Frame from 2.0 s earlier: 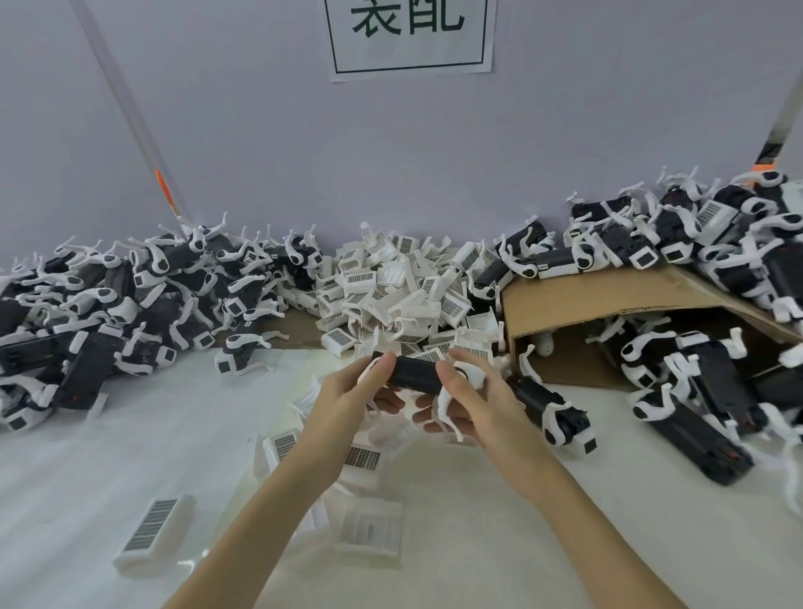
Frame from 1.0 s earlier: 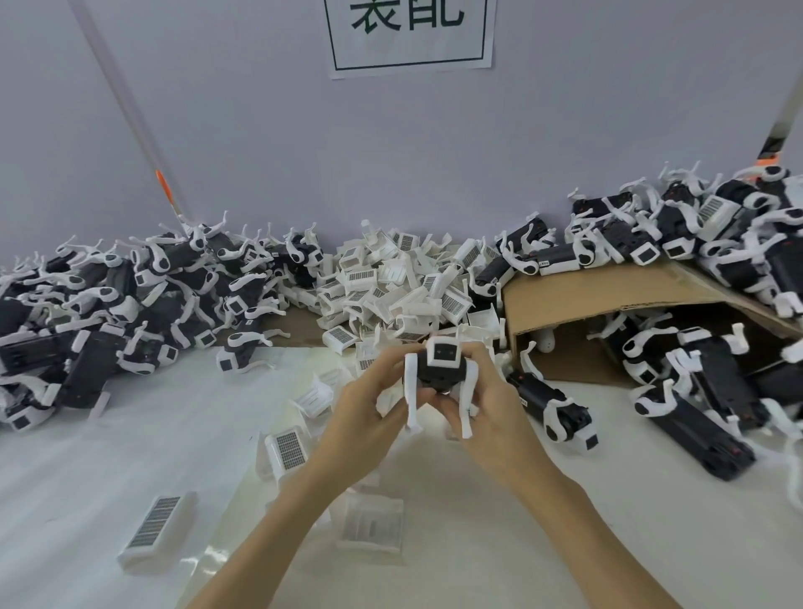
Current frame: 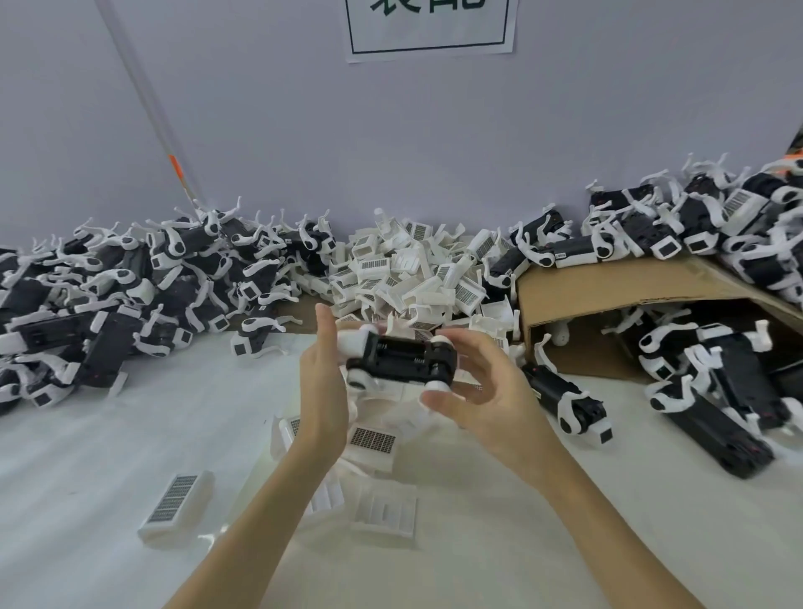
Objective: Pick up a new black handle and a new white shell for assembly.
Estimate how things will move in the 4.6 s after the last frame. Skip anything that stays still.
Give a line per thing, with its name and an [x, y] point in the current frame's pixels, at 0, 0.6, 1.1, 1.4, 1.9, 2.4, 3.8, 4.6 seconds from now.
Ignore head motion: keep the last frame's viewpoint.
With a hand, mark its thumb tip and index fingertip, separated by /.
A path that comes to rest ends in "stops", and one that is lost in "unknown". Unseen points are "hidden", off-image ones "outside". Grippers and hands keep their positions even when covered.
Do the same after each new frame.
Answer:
black handle body with white legs: [399, 359] [420, 362] [399, 370] [357, 349] [370, 353] [415, 391] [430, 376] [444, 365]
white shell with grille: hidden hidden hidden hidden [460, 357] [428, 357] [433, 360] [453, 365]
left hand: [315, 305]/[381, 335] [398, 325]/[400, 334] [369, 320]/[379, 342] [333, 326]/[345, 340] [342, 329]/[353, 347] [365, 322]/[391, 356] [436, 383]/[427, 351] [451, 386]/[427, 317]
right hand: [421, 395]/[438, 337] [458, 342]/[469, 342] [468, 348]/[457, 336] [420, 431]/[400, 392] [458, 368]/[464, 347] [443, 362]/[442, 348] [437, 393]/[446, 357] [455, 362]/[451, 362]

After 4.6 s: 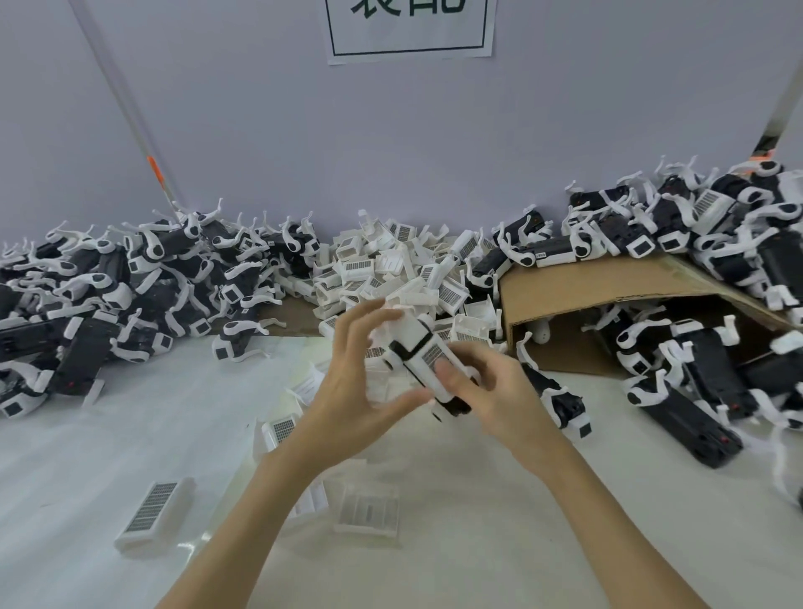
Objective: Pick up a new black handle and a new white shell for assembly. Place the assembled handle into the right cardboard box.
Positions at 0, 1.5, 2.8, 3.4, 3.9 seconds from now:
black handle body with white legs: [427, 364] [390, 364] [718, 156] stops
white shell with grille: [434, 364] [398, 363] hidden hidden hidden
black handle body with white legs: [238, 339] [238, 339] [238, 339] [234, 325] [379, 311]
left hand: [432, 385]/[407, 317] [380, 333]/[366, 342] [358, 346]/[364, 370] [267, 347]/[230, 303] [355, 320]/[354, 308]
right hand: [436, 362]/[433, 361] [398, 395]/[413, 353] [470, 322]/[443, 337] [435, 370]/[423, 375] [450, 351]/[459, 322]

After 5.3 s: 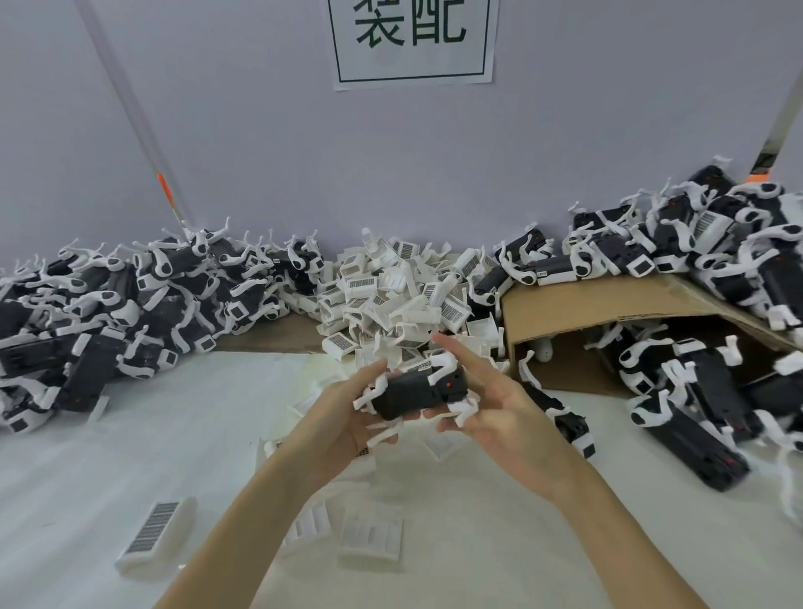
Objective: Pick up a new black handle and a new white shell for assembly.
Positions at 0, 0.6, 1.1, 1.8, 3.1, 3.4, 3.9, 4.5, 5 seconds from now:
black handle body with white legs: [418, 390] [403, 381] [362, 413] [423, 404] [403, 386] [397, 370] [361, 362] [411, 397] [427, 416]
white shell with grille: [443, 442] [443, 442] [443, 442] [443, 442] [443, 442] [443, 442] [444, 405] [478, 371] [465, 374]
left hand: [386, 355]/[413, 382] [363, 342]/[370, 324] [267, 334]/[342, 388] [416, 381]/[428, 361] [357, 341]/[378, 357] [372, 344]/[368, 360] [330, 340]/[336, 363] [399, 361]/[389, 373] [403, 369]/[407, 380]
right hand: [449, 422]/[429, 342] [420, 408]/[426, 353] [379, 456]/[388, 377] [414, 427]/[407, 378] [419, 388]/[433, 370] [482, 354]/[449, 371] [433, 420]/[433, 391] [465, 370]/[465, 353] [474, 357]/[462, 365]

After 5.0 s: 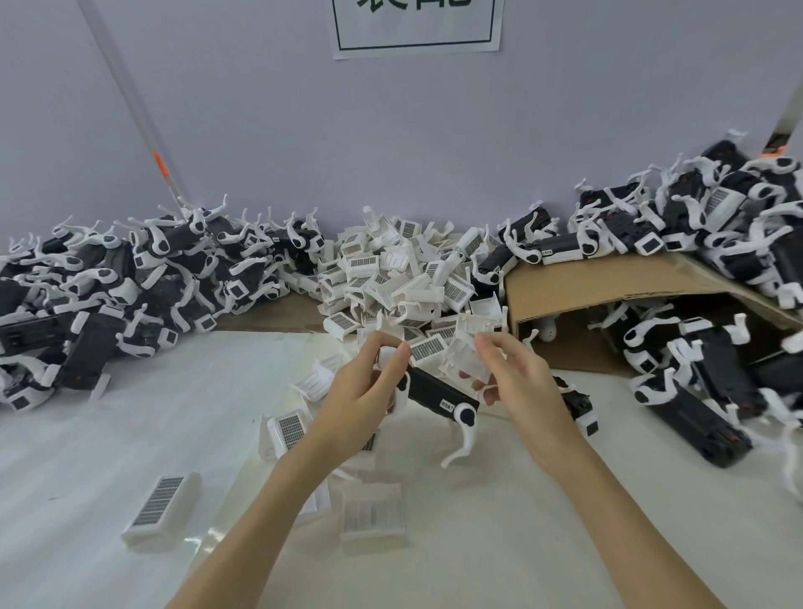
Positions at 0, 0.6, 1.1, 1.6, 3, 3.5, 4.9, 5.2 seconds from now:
white shell with grille: [470, 350] [487, 363] [439, 361] [449, 354] [434, 372] [429, 370] [428, 378] [425, 376]
left hand: [407, 346]/[411, 357] [414, 356]/[418, 364] [403, 348]/[407, 358] [405, 351]/[414, 348] [431, 394]/[427, 359] [428, 391]/[422, 356] [397, 341]/[424, 337] [394, 338]/[421, 346]
right hand: [479, 334]/[466, 343] [463, 338]/[490, 359] [429, 374]/[424, 359] [469, 358]/[439, 346] [421, 403]/[442, 372] [422, 397]/[445, 372] [437, 367]/[428, 362] [427, 371]/[425, 360]

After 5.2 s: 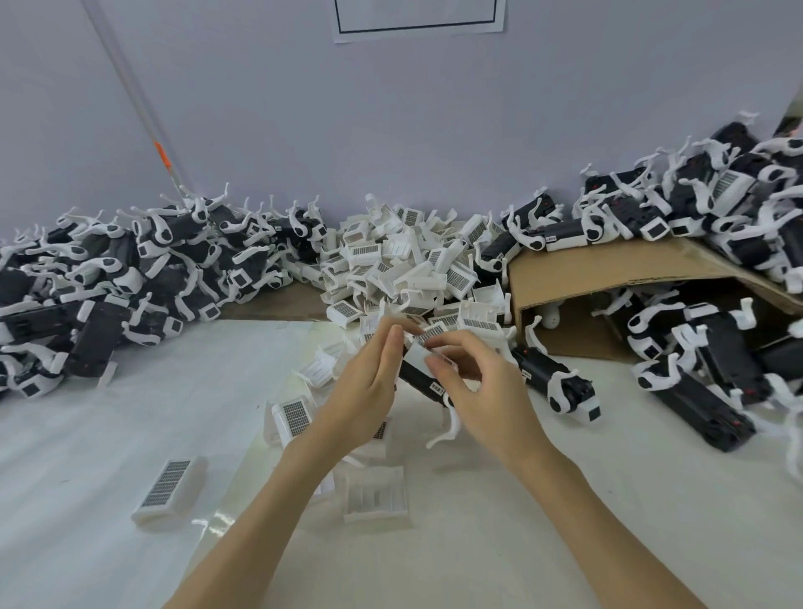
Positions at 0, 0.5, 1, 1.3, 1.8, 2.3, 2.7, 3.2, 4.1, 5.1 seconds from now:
black handle body with white legs: [424, 379] [426, 379] [423, 377] [422, 377] [425, 382] [425, 379] [423, 374] [420, 372] [419, 370] [421, 357]
white shell with grille: [427, 360] [429, 361] [428, 362] [427, 362] [431, 364] [429, 363] [426, 358] [424, 357] [423, 359] [429, 333]
left hand: [396, 324]/[423, 332] [395, 325]/[423, 338] [408, 332]/[421, 350] [404, 331]/[418, 348] [397, 329]/[416, 339] [397, 327]/[418, 344] [407, 335]/[419, 345] [422, 361]/[421, 347] [416, 376]/[419, 346] [393, 330]/[417, 311]
right hand: [429, 356]/[427, 346] [410, 394]/[418, 354] [411, 394]/[427, 357] [403, 380]/[418, 359] [428, 363]/[426, 361] [411, 395]/[425, 364] [410, 386]/[424, 353] [408, 386]/[424, 351] [414, 384]/[426, 346] [449, 338]/[432, 328]

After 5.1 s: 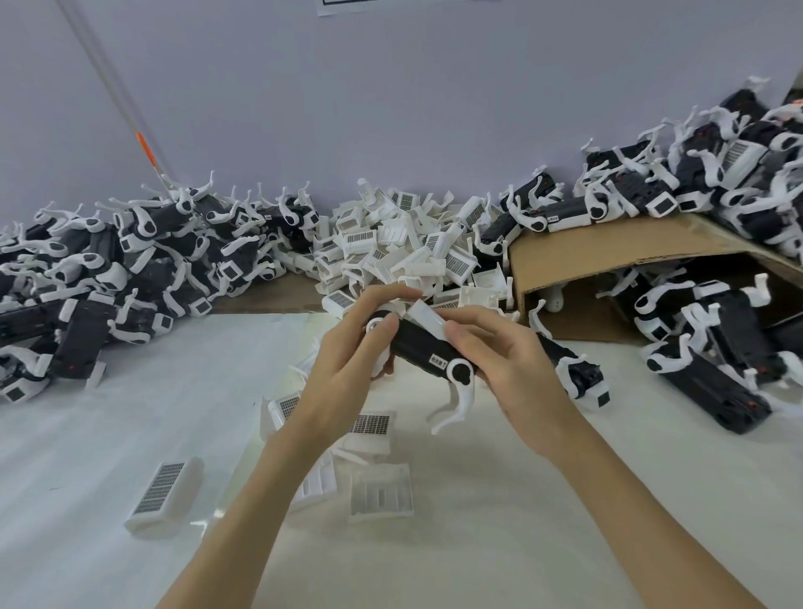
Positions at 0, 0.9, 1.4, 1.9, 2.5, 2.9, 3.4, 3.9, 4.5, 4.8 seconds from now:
black handle body with white legs: [423, 348] [425, 350] [430, 360] [427, 342] [452, 350] [422, 351] [438, 350] [424, 347] [416, 333] [518, 202]
white shell with grille: [430, 321] [428, 336] [433, 350] [430, 345] [460, 342] [427, 340] [430, 340] [432, 340] [422, 327] hidden
left hand: [392, 320]/[417, 299] [421, 340]/[422, 324] [434, 349]/[428, 324] [421, 348]/[410, 310] [439, 365]/[421, 296] [416, 349]/[403, 321] [453, 356]/[442, 313] [428, 326]/[405, 314] [387, 309]/[392, 288] [351, 295]/[375, 274]
right hand: [451, 326]/[433, 316] [416, 362]/[433, 326] [453, 333]/[418, 352] [424, 363]/[439, 326] [467, 321]/[448, 347] [425, 377]/[422, 336] [449, 374]/[438, 336] [431, 373]/[432, 326] [439, 344]/[436, 330] [562, 180]/[521, 220]

